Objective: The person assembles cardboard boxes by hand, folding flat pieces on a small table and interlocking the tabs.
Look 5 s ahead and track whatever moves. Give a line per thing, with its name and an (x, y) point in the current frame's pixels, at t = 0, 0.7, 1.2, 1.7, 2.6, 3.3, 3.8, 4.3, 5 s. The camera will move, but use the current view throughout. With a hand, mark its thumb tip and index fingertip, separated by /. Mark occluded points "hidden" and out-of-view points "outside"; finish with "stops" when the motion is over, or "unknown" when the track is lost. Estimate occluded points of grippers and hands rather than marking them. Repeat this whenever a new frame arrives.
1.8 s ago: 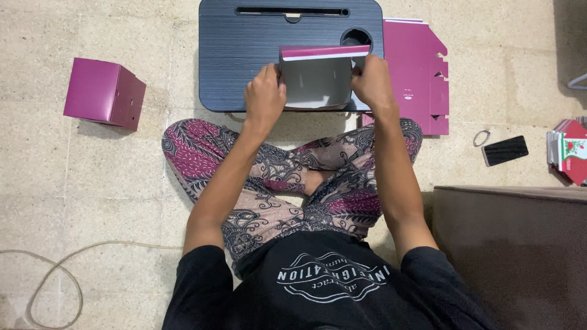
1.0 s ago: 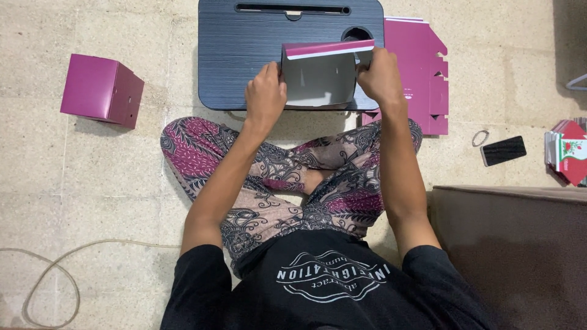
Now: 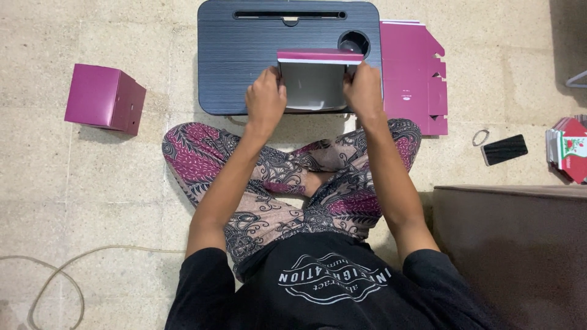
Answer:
magenta cardboard box: (316, 81) (320, 78) (314, 76) (315, 78) (255, 136) (62, 100) (144, 103) (154, 111) (163, 103)
left hand: (280, 87)/(279, 81) (296, 73)/(298, 61) (297, 100)/(299, 97) (297, 105)/(298, 101) (250, 162)/(209, 133) (74, 124)/(57, 141) (141, 122)/(125, 140) (163, 126)/(151, 143) (156, 155)/(146, 150)
right hand: (348, 81)/(346, 72) (345, 72)/(343, 58) (338, 94)/(336, 90) (331, 104)/(333, 96) (290, 148)/(290, 112) (286, 144)/(279, 139) (287, 143)/(280, 138) (285, 143)/(279, 139) (345, 134)/(337, 129)

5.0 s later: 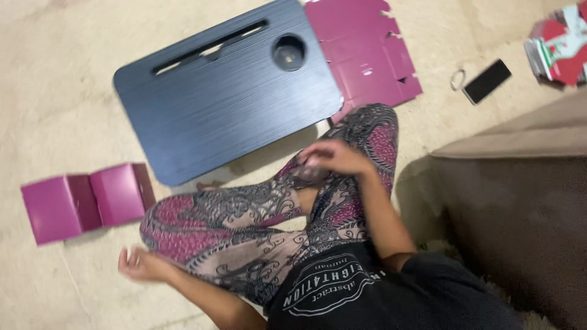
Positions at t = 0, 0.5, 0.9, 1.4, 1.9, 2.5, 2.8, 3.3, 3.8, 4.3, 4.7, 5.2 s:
flat magenta and white box blank: (360, 53) (360, 53) (360, 53) (361, 50) (379, 40) (374, 42) (360, 51) (363, 50) (359, 47) (376, 50) (393, 14) (235, 52)
left hand: (136, 249)/(124, 249) (342, 128)/(330, 119) (329, 106)/(325, 109) (345, 111)/(336, 108) (344, 132)/(333, 119) (328, 159)/(314, 140) (330, 160)/(316, 140) (330, 160)/(317, 140) (329, 160)/(315, 141) (384, 127)/(385, 104) (378, 71)/(395, 38) (298, 113)/(299, 115)
right hand: (309, 160)/(300, 156) (404, 73)/(431, 62) (403, 76)/(432, 69) (422, 74)/(428, 77) (449, 55)/(440, 57) (454, 40)/(444, 46) (428, 63)/(434, 67) (399, 87)/(417, 91) (396, 76)/(391, 74) (411, 62)/(398, 58) (427, 49)/(414, 42) (269, 152)/(254, 111)

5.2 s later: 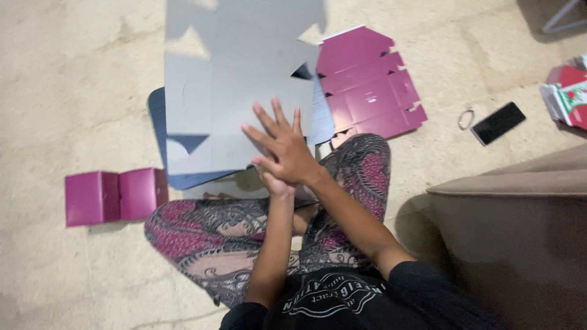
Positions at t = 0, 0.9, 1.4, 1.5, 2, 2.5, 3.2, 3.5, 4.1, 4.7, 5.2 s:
flat magenta and white box blank: (243, 82) (234, 136) (238, 135) (240, 134) (235, 120) (239, 134) (240, 140) (243, 141) (243, 141) (239, 134) (238, 135)
left hand: (291, 136)/(292, 137) (270, 211)/(285, 209) (211, 84)/(203, 72) (221, 70)/(206, 53) (227, 49)/(214, 51) (239, 127)/(233, 99) (245, 136)/(233, 109) (246, 136)/(227, 106) (249, 142)/(229, 107) (206, 100)/(215, 91) (205, 111)/(213, 101)
right hand: (251, 162)/(242, 127) (231, 156)/(225, 135) (235, 156)/(233, 135) (232, 154)/(233, 131) (224, 142)/(226, 114) (231, 142)/(238, 129) (236, 117)/(231, 102) (236, 121)/(234, 101) (238, 123)/(236, 102) (239, 161)/(236, 144) (226, 156)/(228, 130)

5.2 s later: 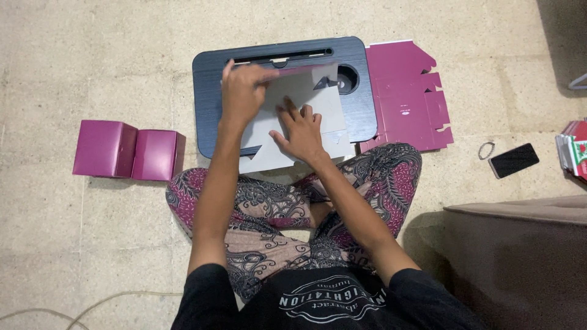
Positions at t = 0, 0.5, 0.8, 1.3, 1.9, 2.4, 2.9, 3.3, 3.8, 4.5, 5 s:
flat magenta and white box blank: (289, 115) (287, 121) (287, 121) (292, 128) (287, 124) (288, 127) (289, 126) (293, 127) (286, 93) (281, 93) (279, 88)
left hand: (265, 82)/(278, 73) (277, 145)/(289, 141) (275, 149)/(288, 144) (283, 163)/(293, 155) (284, 118)/(275, 97) (287, 122)/(274, 101) (234, 130)/(244, 99) (241, 108)/(243, 105) (238, 87)/(225, 80) (286, 164)/(293, 151) (279, 121)/(283, 111)
right hand: (271, 132)/(277, 107) (274, 144)/(277, 132) (285, 166)/(288, 153) (275, 133)/(278, 100) (278, 129)/(275, 99) (280, 133)/(276, 101) (333, 111)/(318, 79) (334, 97)/(336, 90) (322, 76)/(344, 46) (304, 160)/(287, 138) (294, 125)/(283, 110)

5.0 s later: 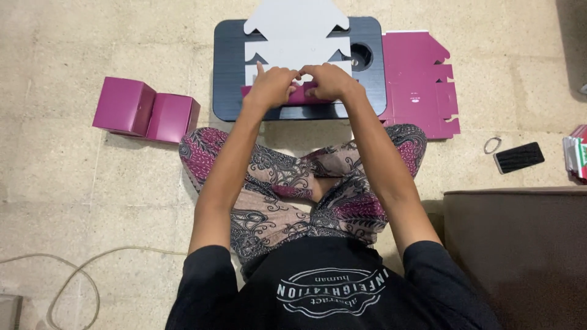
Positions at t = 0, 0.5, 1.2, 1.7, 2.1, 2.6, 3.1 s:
flat magenta and white box blank: (297, 55) (297, 51) (296, 46) (299, 43) (300, 49) (281, 77) (272, 89)
left hand: (294, 88)/(298, 79) (299, 105)/(299, 86) (300, 107)/(298, 83) (299, 107)/(298, 79) (285, 106)/(285, 99) (307, 127)/(306, 122) (317, 63)/(313, 27)
right hand: (308, 92)/(299, 77) (308, 85)/(303, 70) (294, 112)/(298, 91) (294, 113)/(299, 92) (330, 113)/(333, 108) (346, 95)/(348, 88) (334, 66)/(332, 55)

